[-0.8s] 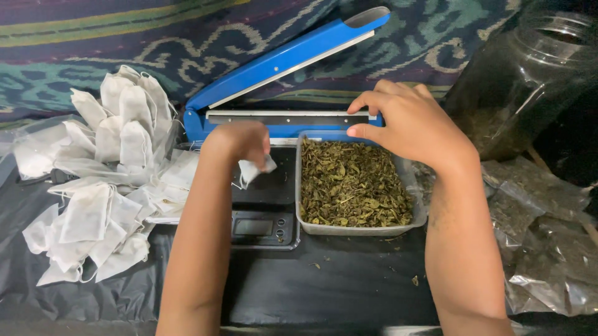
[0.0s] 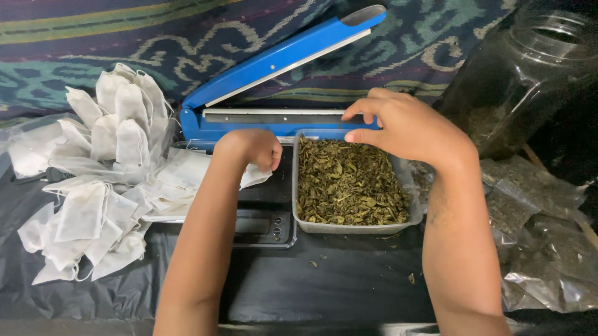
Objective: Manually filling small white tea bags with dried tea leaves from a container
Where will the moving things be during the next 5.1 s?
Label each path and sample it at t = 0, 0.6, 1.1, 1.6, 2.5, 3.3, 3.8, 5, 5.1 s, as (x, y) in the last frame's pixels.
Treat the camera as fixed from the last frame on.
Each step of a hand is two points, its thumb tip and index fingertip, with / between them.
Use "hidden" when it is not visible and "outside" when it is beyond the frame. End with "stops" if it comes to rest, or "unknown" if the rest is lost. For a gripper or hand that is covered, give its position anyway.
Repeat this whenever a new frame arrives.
filled white drawstring tea bag: (254, 174) (304, 105) (328, 130) (320, 140) (304, 139) (102, 109) (80, 103) (71, 98) (71, 105)
left hand: (264, 167)/(276, 168) (285, 94)/(283, 88) (332, 132)/(330, 82) (328, 111)/(339, 110) (325, 119)/(331, 126) (74, 95)/(74, 83) (117, 108)/(86, 77) (99, 107)/(69, 100) (132, 97)/(108, 100)
right hand: (351, 137)/(351, 123) (329, 131)/(331, 82) (335, 109)/(345, 123) (349, 101)/(352, 123) (374, 86)/(383, 125) (342, 116)/(331, 66) (343, 113)/(338, 56) (350, 126)/(340, 69) (349, 132)/(335, 78)

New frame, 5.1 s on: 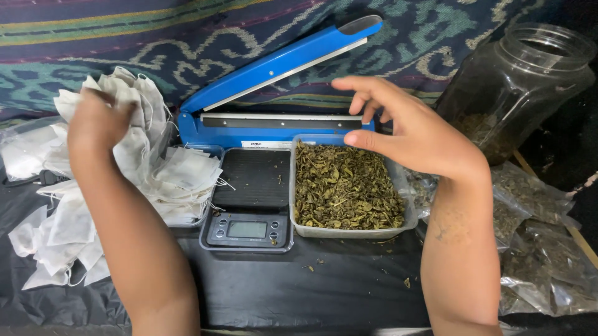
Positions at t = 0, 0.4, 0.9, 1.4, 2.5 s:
empty white drawstring tea bag: (190, 170) (192, 172) (191, 165) (185, 161) (332, 75)
left hand: (132, 100)/(107, 102) (199, 165)/(190, 162) (180, 154)/(180, 131) (180, 134)/(159, 146) (286, 74)/(279, 60)
right hand: (349, 138)/(335, 85) (343, 153)/(322, 120) (344, 152)/(322, 119) (339, 154)/(315, 123) (358, 100)/(371, 124)

